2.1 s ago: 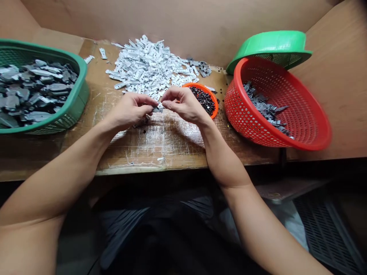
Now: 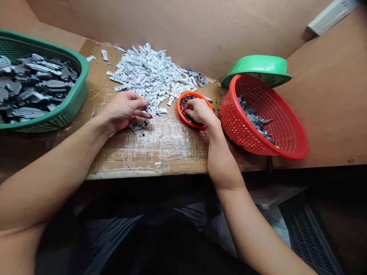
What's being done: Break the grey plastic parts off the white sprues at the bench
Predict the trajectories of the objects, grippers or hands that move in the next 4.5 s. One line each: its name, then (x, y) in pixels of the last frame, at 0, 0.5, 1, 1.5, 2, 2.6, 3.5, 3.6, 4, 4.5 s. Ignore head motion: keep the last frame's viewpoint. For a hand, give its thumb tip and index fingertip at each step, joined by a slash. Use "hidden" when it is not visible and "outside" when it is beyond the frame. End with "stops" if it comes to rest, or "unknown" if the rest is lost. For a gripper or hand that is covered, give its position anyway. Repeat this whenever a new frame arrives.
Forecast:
grey plastic plate with holes: (151, 112) (150, 112) (154, 115) (155, 116) (136, 113) (139, 113) (145, 114) (145, 114) (145, 114) (147, 111)
small white slotted strip: (162, 111) (162, 111) (161, 111) (160, 112) (159, 112) (160, 110) (149, 111) (150, 111) (147, 111) (148, 109)
left hand: (152, 107)/(143, 104) (153, 106)/(143, 104) (157, 107)/(145, 107) (157, 109)/(147, 109) (143, 98)/(130, 96) (147, 98)/(134, 97) (154, 105)/(142, 103) (153, 105)/(142, 103) (155, 105)/(138, 101) (155, 104)/(138, 101)
right hand: (187, 112)/(186, 113) (184, 104)/(185, 101) (153, 109)/(152, 100) (157, 107)/(155, 102) (166, 113)/(164, 118) (163, 111)/(163, 113) (151, 109)/(154, 113) (151, 109)/(153, 113) (149, 101)/(157, 108) (138, 105)/(153, 115)

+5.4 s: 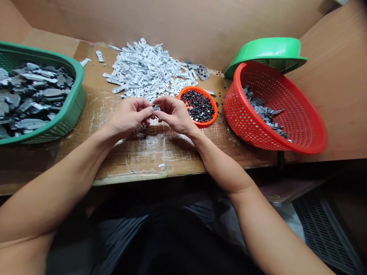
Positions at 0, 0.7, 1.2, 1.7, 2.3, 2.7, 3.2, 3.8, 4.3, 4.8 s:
grey plastic plate with holes: (155, 109) (154, 109) (153, 111) (155, 106) (154, 108) (154, 111) (124, 91) hidden hidden hidden
grey plastic plate with holes: (138, 130) (138, 130) (138, 130) (138, 130) (138, 130) (138, 130) (138, 130) (142, 132) (150, 111) (151, 112)
left hand: (158, 113)/(153, 113) (157, 113)/(154, 118) (161, 113)/(152, 121) (161, 108)/(155, 113) (165, 115)/(155, 108) (166, 117)/(155, 109) (122, 93)/(123, 95) (147, 124)/(148, 122) (149, 104)/(144, 105) (152, 102)/(144, 103)
right hand: (144, 112)/(153, 106) (145, 105)/(158, 111) (149, 105)/(158, 115) (151, 103)/(159, 114) (150, 107)/(157, 123) (151, 107)/(157, 127) (163, 99)/(170, 114) (181, 105)/(183, 107) (187, 100)/(187, 100) (146, 109)/(158, 113)

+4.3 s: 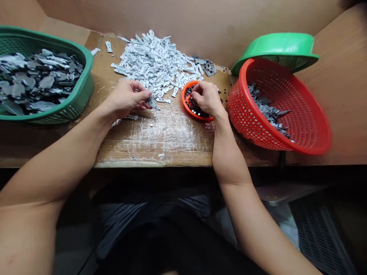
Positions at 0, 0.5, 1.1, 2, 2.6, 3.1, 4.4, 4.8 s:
grey plastic plate with holes: (153, 102) (152, 103) (151, 102) (152, 104) (137, 100) (138, 100) (134, 98) (140, 100)
small white slotted strip: (131, 117) (131, 117) (131, 117) (131, 117) (131, 117) (131, 117) (126, 117) (136, 107)
left hand: (152, 96)/(147, 96) (155, 93)/(147, 93) (154, 94)/(145, 93) (156, 95)/(148, 95) (142, 77)/(129, 81) (142, 80)/(131, 82) (137, 78)/(126, 78) (142, 82)/(130, 81)
right hand: (190, 95)/(190, 94) (148, 100)/(161, 105) (189, 96)/(187, 97) (177, 99)/(179, 100) (134, 126)/(134, 128) (146, 115)/(148, 117) (131, 117)/(134, 120) (149, 101)/(148, 105)

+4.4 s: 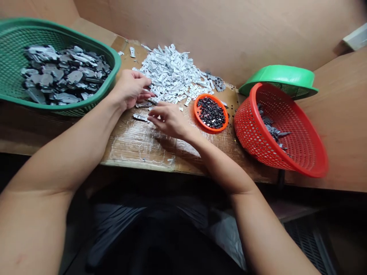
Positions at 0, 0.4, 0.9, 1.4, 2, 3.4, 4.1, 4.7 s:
grey plastic plate with holes: (154, 101) (159, 104) (164, 102) (164, 103) (166, 103) (167, 107) (162, 108) (164, 110)
small white slotted strip: (140, 118) (152, 110) (166, 100) (165, 101) (166, 101) (167, 107) (161, 108) (162, 110)
left hand: (158, 83)/(148, 82) (162, 87)/(151, 84) (170, 95)/(160, 92) (175, 96)/(160, 95) (173, 96)/(160, 96) (173, 103)/(160, 98) (169, 102)/(157, 98) (168, 106)/(158, 99)
right hand: (146, 118)/(149, 121) (166, 106)/(164, 109) (165, 95)/(174, 97) (163, 97)/(170, 96) (161, 94)/(171, 96) (162, 101)/(171, 109) (163, 108)/(161, 109) (163, 113)/(165, 112)

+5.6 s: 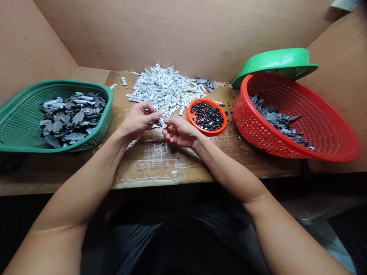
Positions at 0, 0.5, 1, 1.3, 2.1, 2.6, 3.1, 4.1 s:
grey plastic plate with holes: (162, 123) (161, 120) (161, 119) (161, 115) (164, 117) (167, 116) (166, 115) (172, 122)
small white slotted strip: (162, 122) (161, 119) (161, 118) (161, 114) (165, 116) (167, 115) (166, 115) (172, 121)
left hand: (166, 118)/(154, 114) (162, 114)/(151, 112) (162, 113)/(158, 107) (165, 105)/(160, 111) (168, 114)/(159, 115) (172, 118)/(164, 115) (171, 120)/(163, 117) (175, 126)/(167, 121)
right hand: (162, 121)/(162, 125) (156, 117)/(163, 125) (160, 115)/(164, 123) (158, 115)/(167, 122) (157, 117)/(169, 120) (163, 115)/(169, 120) (166, 117)/(169, 116) (167, 121)/(176, 119)

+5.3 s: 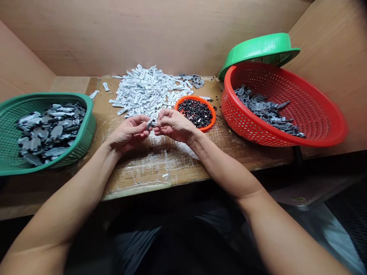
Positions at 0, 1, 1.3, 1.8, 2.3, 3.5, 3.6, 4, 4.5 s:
left hand: (154, 127)/(148, 122) (153, 129)/(146, 121) (155, 129)/(147, 120) (151, 125)/(142, 116) (148, 123)/(137, 114) (156, 134)/(150, 123) (155, 134)/(149, 123) (156, 134)/(150, 123) (155, 131)/(149, 120)
right hand: (152, 127)/(161, 118) (151, 126)/(163, 117) (153, 126)/(160, 118) (153, 120)/(154, 119) (149, 125)/(149, 123) (150, 134)/(154, 133) (152, 133)/(154, 133) (153, 135)/(154, 132) (142, 134)/(156, 126)

